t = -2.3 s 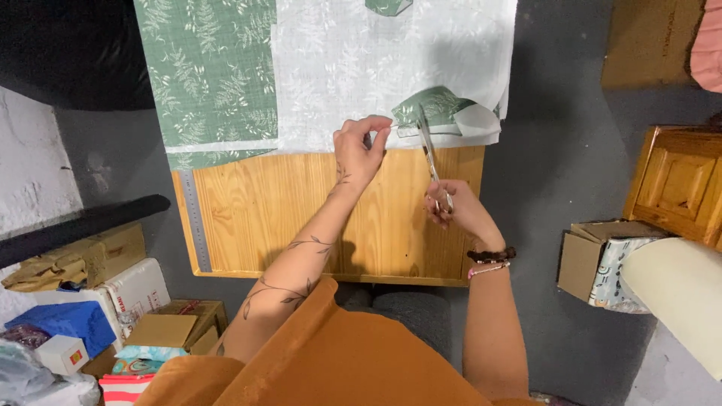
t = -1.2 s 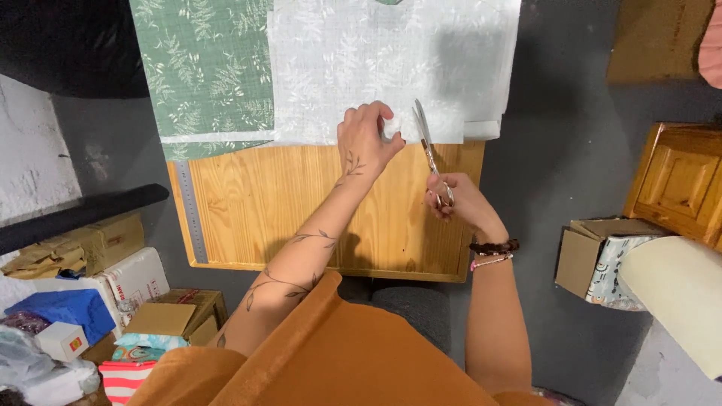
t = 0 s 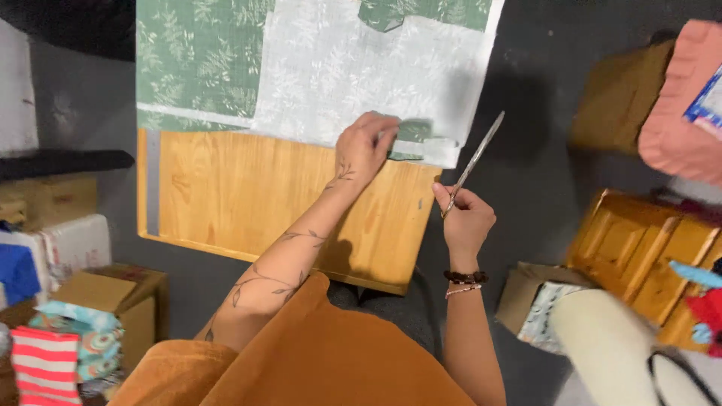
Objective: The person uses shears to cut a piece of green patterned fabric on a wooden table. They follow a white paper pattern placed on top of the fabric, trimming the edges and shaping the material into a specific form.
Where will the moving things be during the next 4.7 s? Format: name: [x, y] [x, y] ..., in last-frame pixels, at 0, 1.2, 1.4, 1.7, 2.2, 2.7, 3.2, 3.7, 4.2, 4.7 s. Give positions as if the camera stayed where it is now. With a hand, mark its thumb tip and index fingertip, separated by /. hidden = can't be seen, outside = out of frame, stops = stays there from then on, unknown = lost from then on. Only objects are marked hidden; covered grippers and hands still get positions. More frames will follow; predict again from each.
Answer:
metal shears: [467, 171] [473, 135] [469, 129] [465, 108] [489, 64] outside [397, 174] [374, 171] [362, 158] [369, 166]
green fern-print fabric with white reverse: [310, 65] [291, 79] [289, 61] [295, 49] [275, 81] [291, 154] [312, 142] [305, 124] stops
left hand: [395, 134]/[399, 129] [215, 132]/[198, 115] [171, 110]/[133, 107] [164, 94]/[128, 93] [126, 150]/[124, 159] [391, 285]/[395, 283] [332, 150]/[350, 145] [338, 113]/[330, 116] [322, 125]/[331, 142] [318, 124]/[333, 135]
right hand: [432, 184]/[441, 193] [436, 145]/[450, 153] [430, 146]/[446, 149] [431, 135]/[451, 144] [461, 109]/[471, 113] outside [388, 189]/[395, 205] [364, 196]/[373, 207] [347, 189]/[360, 198] [353, 196]/[364, 208]

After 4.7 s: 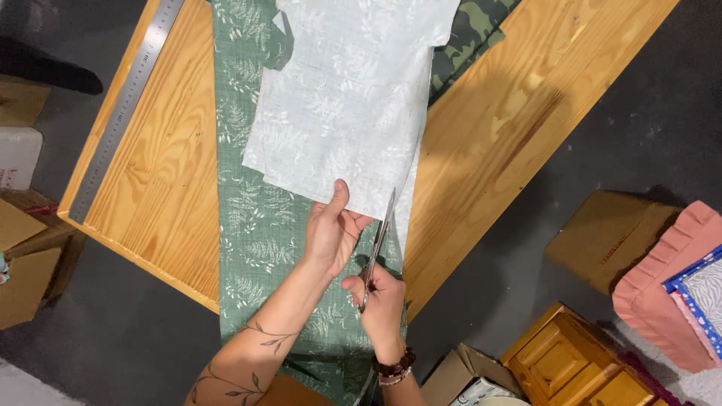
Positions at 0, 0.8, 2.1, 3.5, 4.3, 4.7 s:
metal shears: [377, 246] [383, 225] [384, 221] [381, 209] [382, 181] [381, 182]
left hand: [340, 182]/[350, 195] [343, 174]/[373, 169] [340, 170]/[378, 170] [336, 178]/[368, 181] [335, 184]/[366, 187] [334, 186]/[366, 187]
right hand: [345, 275]/[353, 295] [352, 258]/[360, 268] [355, 255]/[366, 273] [352, 233]/[362, 263] [354, 209]/[364, 241] [351, 209]/[358, 238]

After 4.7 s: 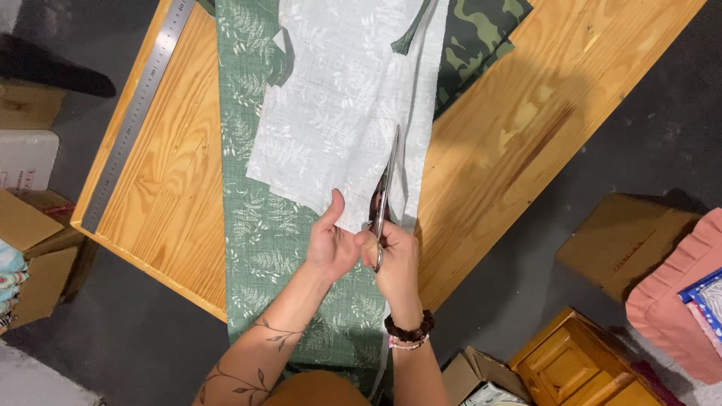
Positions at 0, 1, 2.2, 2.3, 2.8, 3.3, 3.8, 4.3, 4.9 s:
metal shears: [384, 197] [382, 182] [425, 184] [439, 172] [448, 137] [442, 143] [426, 144] [428, 147] [433, 153]
green fern-print fabric with white reverse: [322, 183] [324, 178] [320, 161] [328, 162] [334, 163] [324, 162] stops
left hand: [337, 199]/[369, 201] [331, 183]/[368, 184] [324, 152]/[349, 142] [333, 141]/[359, 140] [361, 141]/[360, 144] [343, 158]/[341, 144] [333, 158]/[332, 142] [341, 163]/[337, 146] [341, 157]/[338, 140]
right hand: [353, 225]/[361, 253] [352, 216]/[361, 243] [431, 222]/[437, 236] [451, 217]/[460, 226] [470, 178]/[490, 171] [473, 180]/[479, 171] [446, 191]/[470, 177] [449, 195]/[474, 178] [447, 205]/[484, 189]

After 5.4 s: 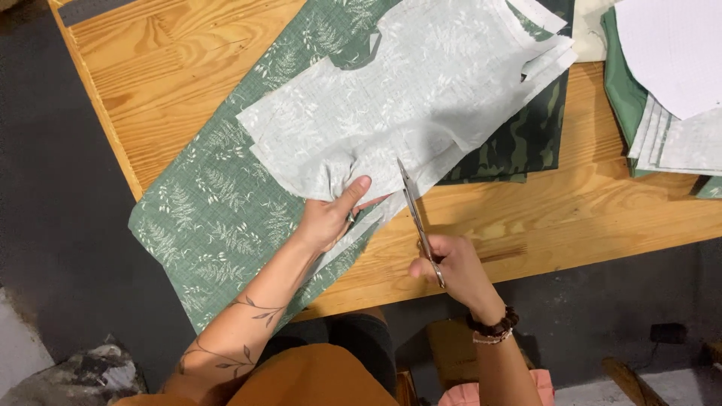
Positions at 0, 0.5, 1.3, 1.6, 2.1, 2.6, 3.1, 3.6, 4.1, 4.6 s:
metal shears: [416, 221] [406, 208] [405, 205] [405, 207] [405, 209] [394, 198] [392, 198] [416, 216] [426, 237] [408, 252]
green fern-print fabric with white reverse: [336, 152] [327, 150] [332, 150] [334, 151] [337, 152] [331, 152] [330, 153] [340, 149] [361, 147] [361, 152]
left hand: [363, 168]/[369, 153] [360, 173]/[356, 177] [359, 176]/[356, 166] [360, 172]/[355, 163] [358, 176]/[353, 160] [350, 170]/[345, 160] [347, 177]/[343, 166] [340, 266]/[335, 269] [401, 142]/[363, 103] [388, 135]/[390, 149]
right hand: [398, 268]/[424, 274] [389, 256]/[416, 259] [391, 254]/[414, 259] [389, 252]/[417, 262] [391, 253]/[418, 263] [379, 245]/[407, 254] [377, 241]/[409, 253] [397, 256]/[420, 274] [396, 264]/[408, 290] [383, 282]/[397, 304]

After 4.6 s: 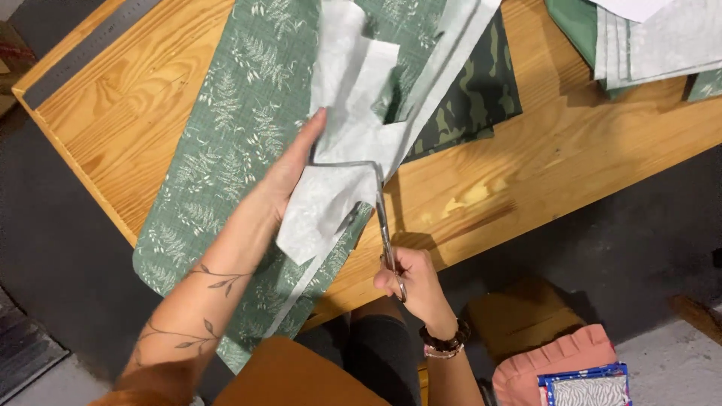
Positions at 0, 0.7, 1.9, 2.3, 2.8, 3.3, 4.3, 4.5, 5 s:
metal shears: [385, 233] [366, 244] [345, 227] [344, 225] [346, 226] [345, 229] [342, 230] [345, 231] [327, 211]
green fern-print fabric with white reverse: [316, 147] [304, 151] [290, 161] [287, 160] [286, 159] [287, 161] [285, 161] [285, 157] [273, 155]
left hand: [333, 123]/[348, 136] [330, 187]/[323, 155] [313, 215]/[311, 171] [310, 214]/[309, 171] [303, 215]/[301, 164] [300, 219]/[300, 165] [294, 216]/[290, 162] [286, 184]/[278, 160] [276, 194]/[265, 160]
right hand: [363, 269]/[386, 288] [366, 295]/[370, 295] [330, 280]/[352, 265] [331, 277]/[355, 264] [337, 277]/[365, 266] [336, 279]/[368, 268] [328, 281]/[367, 278] [329, 279]/[367, 276] [321, 269]/[350, 255]

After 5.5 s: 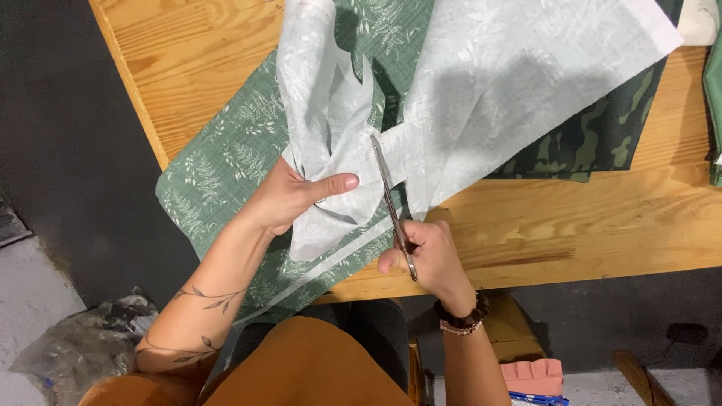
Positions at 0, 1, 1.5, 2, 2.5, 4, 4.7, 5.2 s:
metal shears: [391, 206] [390, 208] [385, 195] [384, 196] [389, 199] [391, 264] [421, 264] [412, 254]
green fern-print fabric with white reverse: [363, 135] [363, 134] [357, 134] [357, 132] [374, 130] [365, 135] [386, 148] [380, 143]
left hand: [355, 180]/[348, 131] [355, 190]/[348, 136] [351, 191]/[346, 138] [351, 190]/[344, 135] [357, 176]/[374, 28] [353, 190]/[375, 171] [401, 231]/[448, 193] [404, 197]/[406, 193]
right hand: [370, 263]/[403, 259] [374, 264]/[401, 257] [366, 253]/[399, 247] [365, 251]/[397, 249] [368, 251]/[415, 249] [380, 311]/[388, 318] [385, 304]/[425, 316] [381, 293]/[399, 311]

